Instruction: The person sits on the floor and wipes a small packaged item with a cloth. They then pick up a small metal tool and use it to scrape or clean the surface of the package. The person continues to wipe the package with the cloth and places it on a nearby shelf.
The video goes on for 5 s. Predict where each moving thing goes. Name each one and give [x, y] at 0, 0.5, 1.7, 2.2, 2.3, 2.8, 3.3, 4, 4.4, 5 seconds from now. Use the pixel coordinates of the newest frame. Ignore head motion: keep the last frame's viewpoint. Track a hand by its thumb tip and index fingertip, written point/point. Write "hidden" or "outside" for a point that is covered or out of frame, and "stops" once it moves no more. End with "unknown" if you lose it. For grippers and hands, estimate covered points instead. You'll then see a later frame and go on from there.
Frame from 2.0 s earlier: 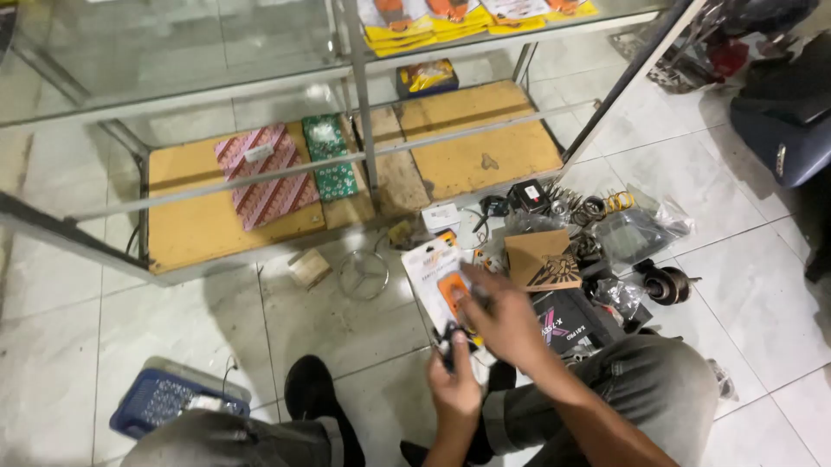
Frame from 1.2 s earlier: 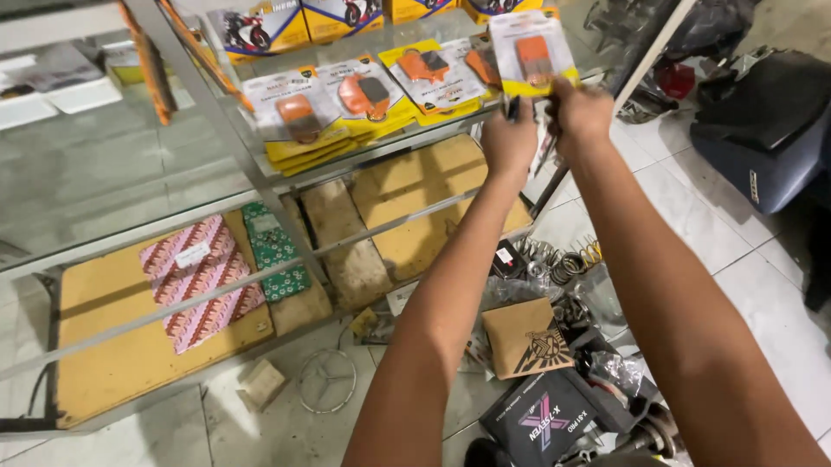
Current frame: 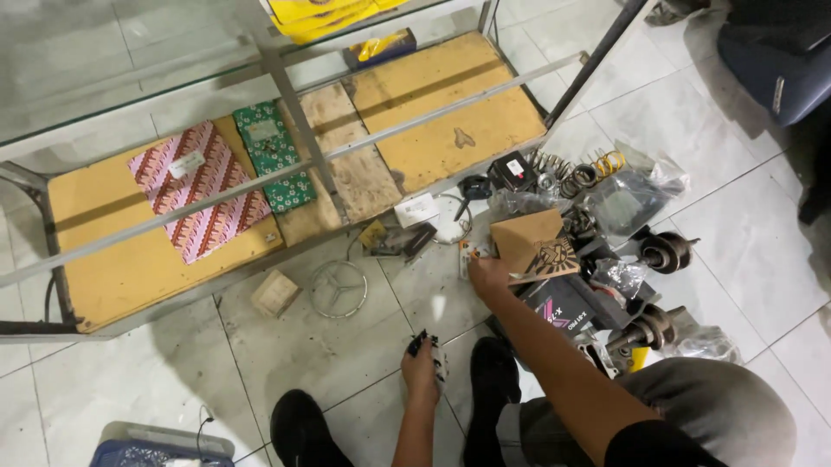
Nakasone brake pad blister pack with large orange pad: [475, 258] [506, 233] [535, 376] [461, 351] [500, 396] [525, 394] [497, 346] [529, 352] [500, 364] [471, 337]
black and white patterned cloth: [428, 353] [437, 341] [396, 381] [531, 316] [483, 274] [454, 277] [552, 305] [549, 363] [481, 321] [420, 372]
left hand: [427, 338]/[430, 337] [414, 325]/[437, 327] [386, 377]/[400, 367] [556, 360]/[505, 290] [506, 301]/[469, 247] [478, 332]/[457, 279] [567, 384]/[556, 323] [537, 425]/[553, 386] [509, 381]/[501, 328] [415, 373]/[433, 355]
right hand: [467, 261]/[471, 265] [489, 250]/[494, 246] [616, 270]/[492, 244] [551, 269]/[459, 289] [533, 281]/[460, 274] [560, 275]/[472, 276] [584, 257]/[531, 272] [594, 264]/[509, 261] [534, 267]/[478, 284] [486, 303]/[472, 289]

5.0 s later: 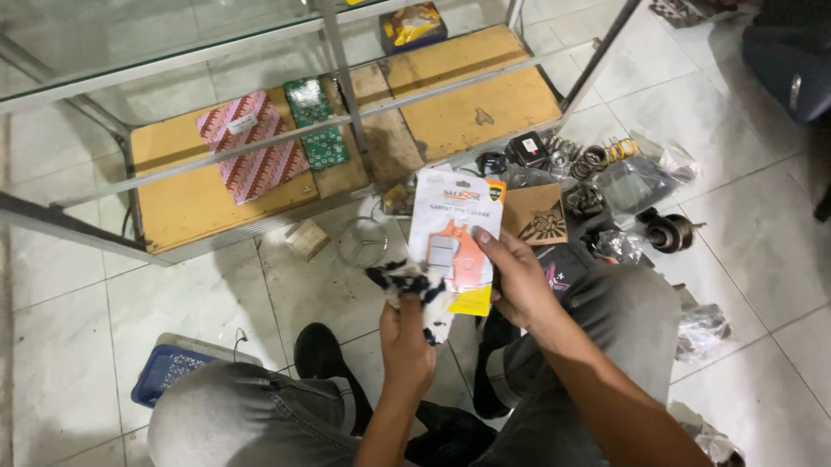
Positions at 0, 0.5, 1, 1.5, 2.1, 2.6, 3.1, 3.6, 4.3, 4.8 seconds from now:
Nakasone brake pad blister pack with large orange pad: [456, 243] [477, 238] [437, 262] [449, 269] [440, 292] [423, 306] [430, 308] [409, 305] stops
black and white patterned cloth: [415, 293] [376, 302] [468, 300] [475, 290] [379, 262] [493, 302] [492, 307] [441, 300] [376, 291] [453, 288]
small metal-handled brush tool: hidden hidden hidden hidden hidden [537, 234] [491, 270] [446, 291] [426, 306] [459, 358]
left hand: [411, 293]/[428, 281] [359, 297]/[380, 280] [461, 309]/[444, 265] [466, 307]/[453, 254] [375, 283]/[429, 265] [351, 303]/[420, 270] [364, 304]/[433, 277] [361, 309]/[408, 278] [377, 313]/[424, 286] [374, 317]/[419, 286]
right hand: [479, 237]/[468, 229] [509, 226]/[496, 226] [464, 252]/[456, 274] [486, 254]/[474, 281] [476, 251]/[458, 266] [632, 187]/[560, 226] [525, 259]/[524, 266] [433, 297]/[431, 287] [448, 340]/[444, 329] [450, 369]/[446, 360]

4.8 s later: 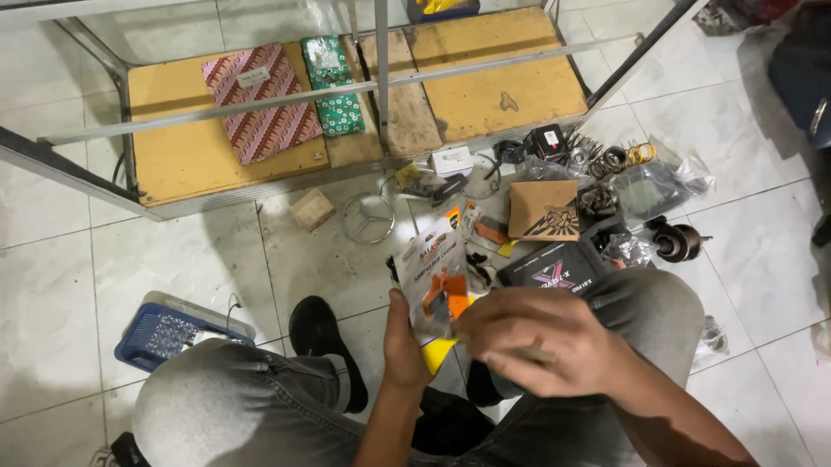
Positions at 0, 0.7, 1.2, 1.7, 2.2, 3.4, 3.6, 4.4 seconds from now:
Nakasone brake pad blister pack with large orange pad: [434, 285] [432, 292] [435, 299] [440, 302] [427, 295] [383, 275] [380, 273] [379, 269]
black and white patterned cloth: [476, 270] [486, 286] [502, 299] [509, 310] [501, 299] [437, 247] [435, 245] [428, 241]
small metal-handled brush tool: [500, 344] [511, 273] [506, 268] [520, 278] [521, 285] [488, 325] [506, 292] [452, 343]
left hand: [393, 291]/[440, 265] [379, 286]/[424, 260] [380, 286]/[427, 262] [383, 287]/[428, 264] [362, 283]/[411, 259] [317, 283]/[359, 237] [314, 283]/[354, 238] [320, 283]/[358, 237]
right hand: [488, 353]/[486, 344] [516, 277]/[551, 252] [530, 276]/[526, 270] [545, 286]/[543, 283] [550, 287]/[542, 283] [508, 329]/[504, 317] [511, 306]/[509, 297] [468, 360]/[464, 350]

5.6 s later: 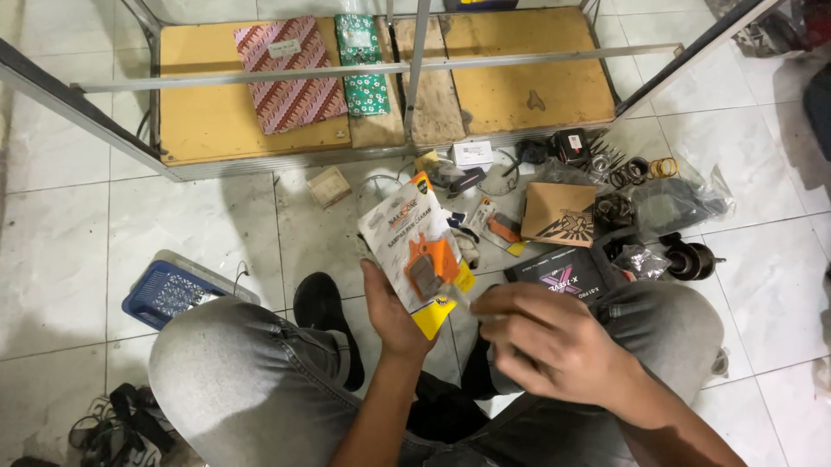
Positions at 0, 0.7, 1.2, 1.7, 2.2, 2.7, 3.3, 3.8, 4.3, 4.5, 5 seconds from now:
Nakasone brake pad blister pack with large orange pad: [415, 256] [407, 260] [448, 270] [468, 291] [470, 316] [474, 338] [469, 330] [465, 333] [430, 297] [414, 291] [402, 281]
black and white patterned cloth: [462, 237] [448, 240] [485, 265] [523, 294] [457, 241] [474, 257] [500, 274] [501, 280] [445, 237] [433, 237] [414, 229]
small metal-handled brush tool: [467, 306] [463, 309] [503, 341] [559, 262] [510, 318] [502, 295] [557, 271] [554, 269] [525, 327] [518, 332] [515, 300]
left hand: [364, 262]/[406, 226] [352, 262]/[398, 223] [392, 261]/[457, 246] [403, 266]/[475, 262] [400, 265]/[478, 264] [406, 264]/[498, 268] [386, 262]/[471, 248] [398, 256]/[477, 245] [341, 254]/[404, 226] [312, 267]/[376, 219] [301, 273]/[356, 218]
right hand: [498, 344]/[495, 335] [485, 351]/[480, 332] [509, 330]/[501, 321] [552, 253]/[555, 247] [522, 319]/[517, 315] [510, 312]/[507, 307] [546, 288]/[542, 283] [551, 280]/[551, 272] [547, 344]/[540, 341] [539, 332]/[534, 326] [521, 300]/[523, 291]

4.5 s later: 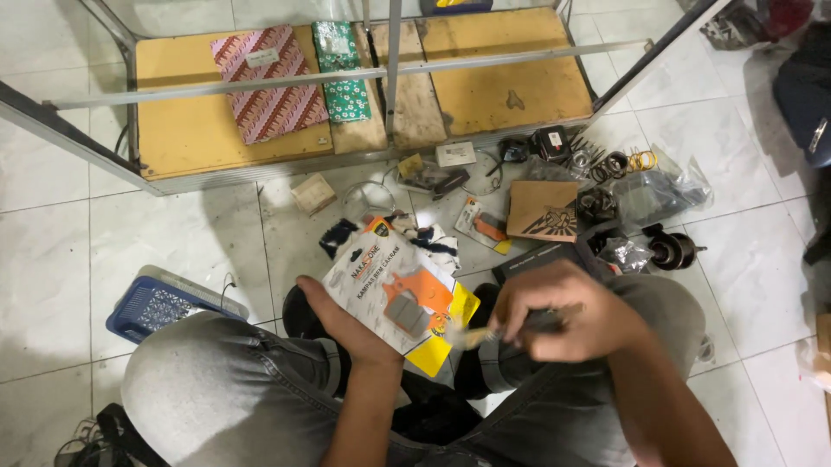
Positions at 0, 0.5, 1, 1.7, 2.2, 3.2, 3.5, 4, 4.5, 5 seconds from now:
Nakasone brake pad blister pack with large orange pad: [403, 296] [377, 298] [424, 308] [495, 226] [484, 297] [494, 218] [499, 220] [565, 178] [738, 127] outside
black and white patterned cloth: [418, 240] [399, 233] [410, 234] [384, 251] [386, 228] [441, 257] [453, 269] [428, 268] [428, 214] [643, 79]
small metal-handled brush tool: [506, 331] [502, 299] hidden hidden hidden hidden hidden [520, 264] hidden hidden
left hand: [298, 277]/[360, 225] [287, 283]/[340, 225] [306, 271]/[363, 226] [389, 252]/[392, 232] [443, 251]/[423, 202] [426, 259]/[444, 259] [469, 271]/[475, 276] [423, 265]/[421, 280] [469, 229]/[473, 221] [670, 45]/[644, 79]
right hand: [527, 330]/[521, 324] [508, 298]/[509, 290] [502, 247]/[488, 250] [483, 244]/[474, 253] [455, 282]/[446, 293] [518, 230]/[500, 244] [520, 223]/[497, 224] [570, 199]/[543, 195] [512, 245]/[505, 225] [750, 41]/[728, 43]

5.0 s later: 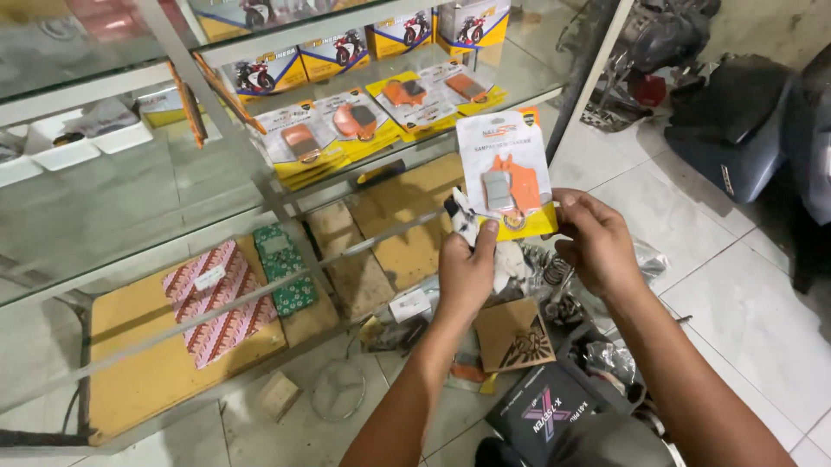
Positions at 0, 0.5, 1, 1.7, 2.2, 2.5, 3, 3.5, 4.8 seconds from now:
Nakasone brake pad blister pack with large orange pad: [506, 175] [471, 81] hidden hidden hidden hidden [426, 254] [426, 254] hidden
brake pad blister pack with barcode label: [467, 371] [467, 371] [467, 371] [467, 371] [428, 373] [410, 372] [403, 422] outside [415, 413]
black and white patterned cloth: [491, 249] [485, 126] [444, 210] [359, 441] [367, 444] [357, 435] [347, 401] [366, 448] outside
left hand: [497, 222]/[494, 246] [481, 104]/[489, 124] [413, 195]/[429, 193] [327, 434]/[347, 422] [340, 438]/[357, 428] [339, 432]/[354, 428] [363, 430]/[329, 392] outside/[367, 449] outside/[371, 455]
right hand: [557, 205]/[545, 205] [513, 83]/[514, 86] unknown

